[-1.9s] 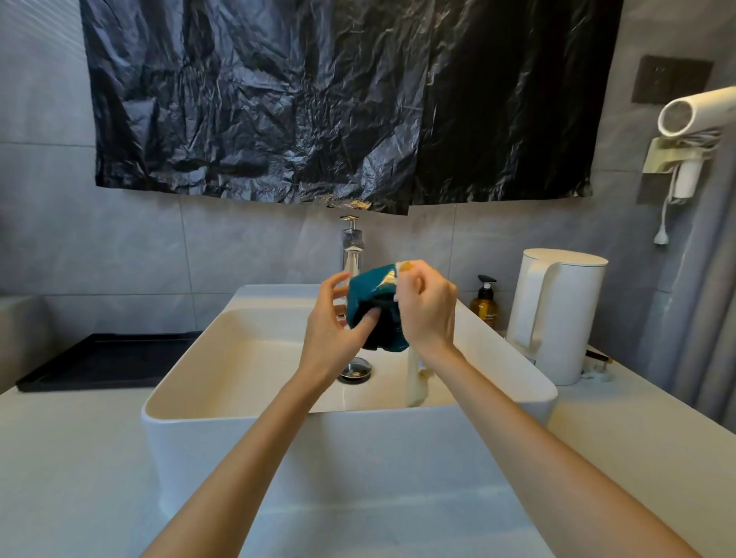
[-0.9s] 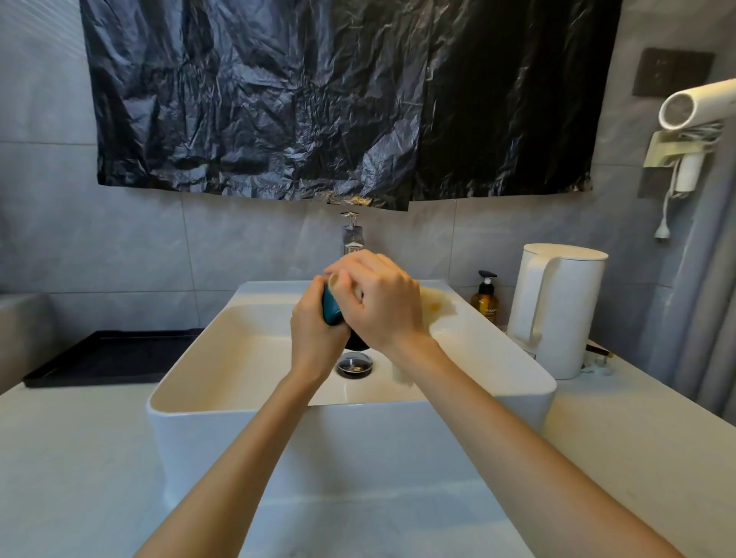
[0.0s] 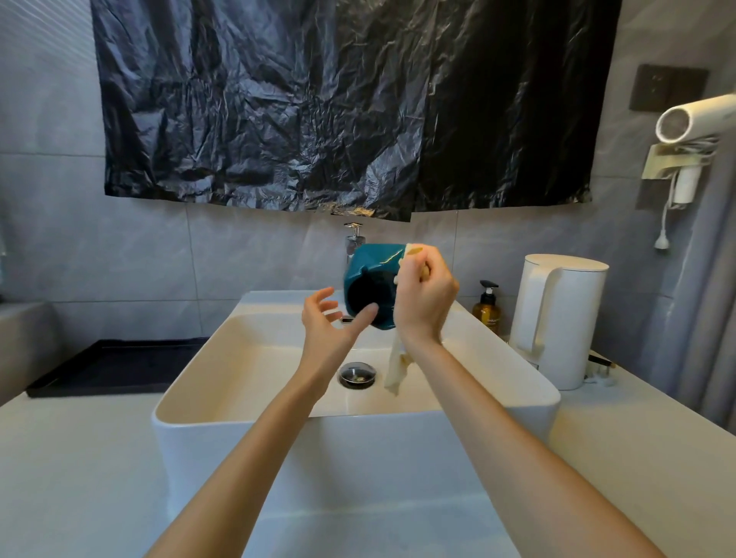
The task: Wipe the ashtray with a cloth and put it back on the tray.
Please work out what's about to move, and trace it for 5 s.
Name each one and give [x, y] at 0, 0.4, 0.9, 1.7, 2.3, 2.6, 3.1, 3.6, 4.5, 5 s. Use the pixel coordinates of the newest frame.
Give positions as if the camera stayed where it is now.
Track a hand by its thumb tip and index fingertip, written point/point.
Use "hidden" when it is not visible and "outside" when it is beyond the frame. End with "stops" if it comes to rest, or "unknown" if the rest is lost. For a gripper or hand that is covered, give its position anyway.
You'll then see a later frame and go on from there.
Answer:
teal faceted ceramic ashtray: [376, 284] [392, 277] [392, 291] [356, 334] [355, 324] [356, 321] [358, 314] [339, 320] [340, 319] [355, 324]
cream spotted cloth: [400, 351] [430, 267] [432, 283] [377, 347] [388, 358] [392, 357] [331, 384] [368, 361] [377, 350] [431, 344]
left hand: [374, 303]/[338, 290] [362, 286]/[400, 298] [373, 285]/[394, 293] [356, 305]/[365, 311] [341, 300]/[353, 300] [331, 300]/[343, 301] [318, 319]/[324, 312] [321, 297]/[339, 298] [326, 295]/[342, 300] [349, 303]/[360, 306]
right hand: [418, 254]/[401, 263] [423, 253]/[420, 250] [431, 272]/[421, 261] [359, 283]/[362, 274] [368, 277]/[347, 270] [387, 287]/[370, 287] [317, 313]/[292, 287] [374, 315]/[353, 293] [368, 302]/[365, 283] [431, 296]/[426, 275]

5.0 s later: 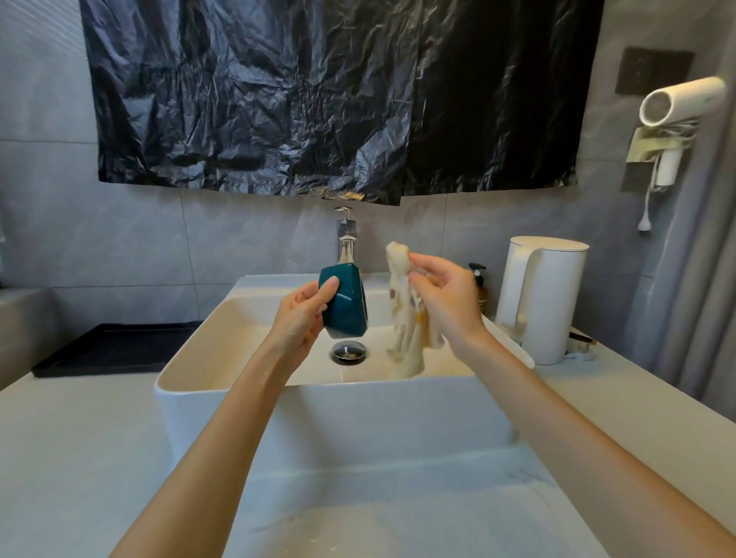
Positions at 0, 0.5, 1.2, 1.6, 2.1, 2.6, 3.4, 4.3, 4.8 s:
teal faceted ceramic ashtray: [343, 300] [407, 287] [557, 347] [649, 403] [668, 445] [585, 428] [507, 383] [379, 174] [310, 245]
cream spotted cloth: [408, 313] [564, 438] [544, 516] [552, 513] [498, 458] [542, 509] [409, 527] stops
left hand: [337, 280]/[347, 284] [422, 301]/[412, 300] [563, 406]/[556, 380] [580, 516]/[556, 471] [489, 408]/[486, 422] [567, 447]/[595, 454] [432, 481]/[421, 434] [365, 207]/[379, 238] [266, 271]/[288, 289]
right hand: [413, 273]/[410, 253] [500, 347]/[491, 350] [603, 343]/[527, 321] [713, 400]/[595, 351] [711, 473]/[608, 369] [578, 460]/[564, 339] [501, 403]/[496, 311] [384, 116]/[359, 152] [339, 210]/[338, 205]

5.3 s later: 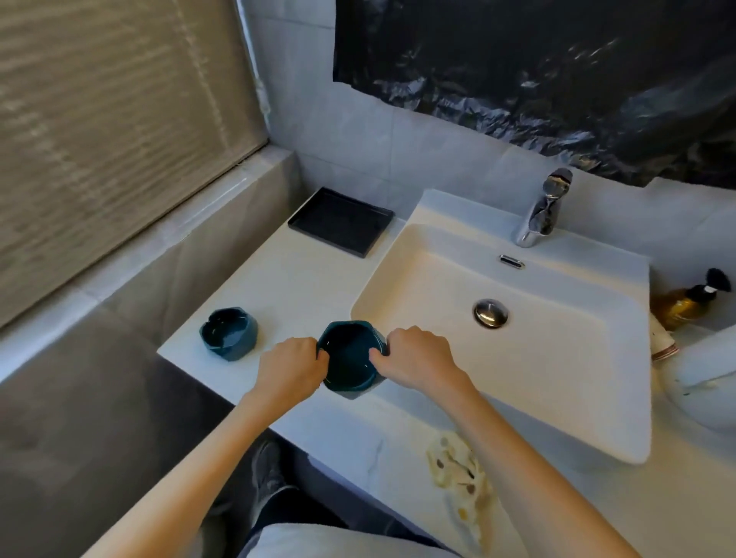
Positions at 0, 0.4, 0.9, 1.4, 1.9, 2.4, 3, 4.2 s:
teal faceted ceramic ashtray: [352, 357] [291, 288] [296, 231] [322, 210] [326, 208] [321, 201] [327, 200] [328, 200]
left hand: [318, 345]/[310, 365] [270, 270]/[257, 281] [261, 219]/[281, 213] [291, 209]/[305, 196] [302, 211]/[311, 198] [299, 220]/[297, 202] [299, 224]/[297, 207] [206, 284]/[216, 270]
right hand: [374, 347]/[399, 361] [312, 287]/[320, 301] [311, 234]/[307, 254] [331, 210]/[331, 224] [336, 207]/[336, 219] [318, 222]/[323, 193] [322, 210]/[327, 205] [236, 292]/[252, 287]

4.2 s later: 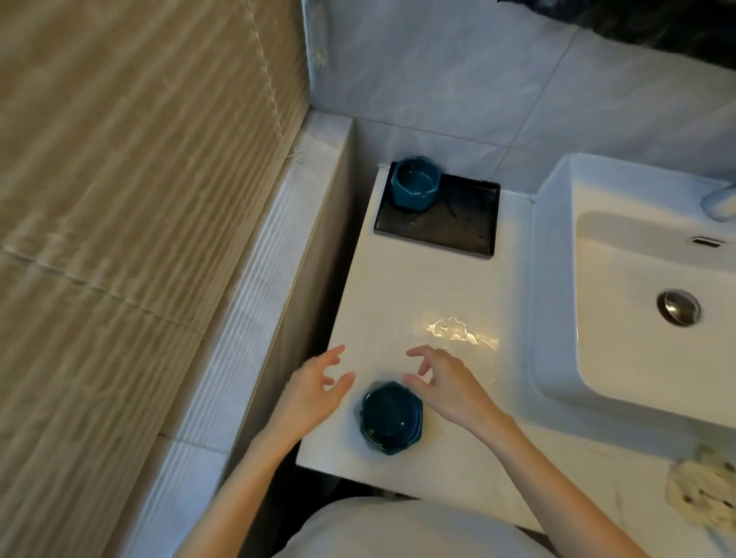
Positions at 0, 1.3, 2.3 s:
teal faceted ceramic ashtray: [390, 418] [457, 232] [465, 208]
left hand: [354, 371]/[342, 339] [416, 215]/[413, 194] [414, 192]/[416, 186]
right hand: [402, 372]/[405, 351] [490, 218]/[489, 220] [459, 213]/[462, 206]

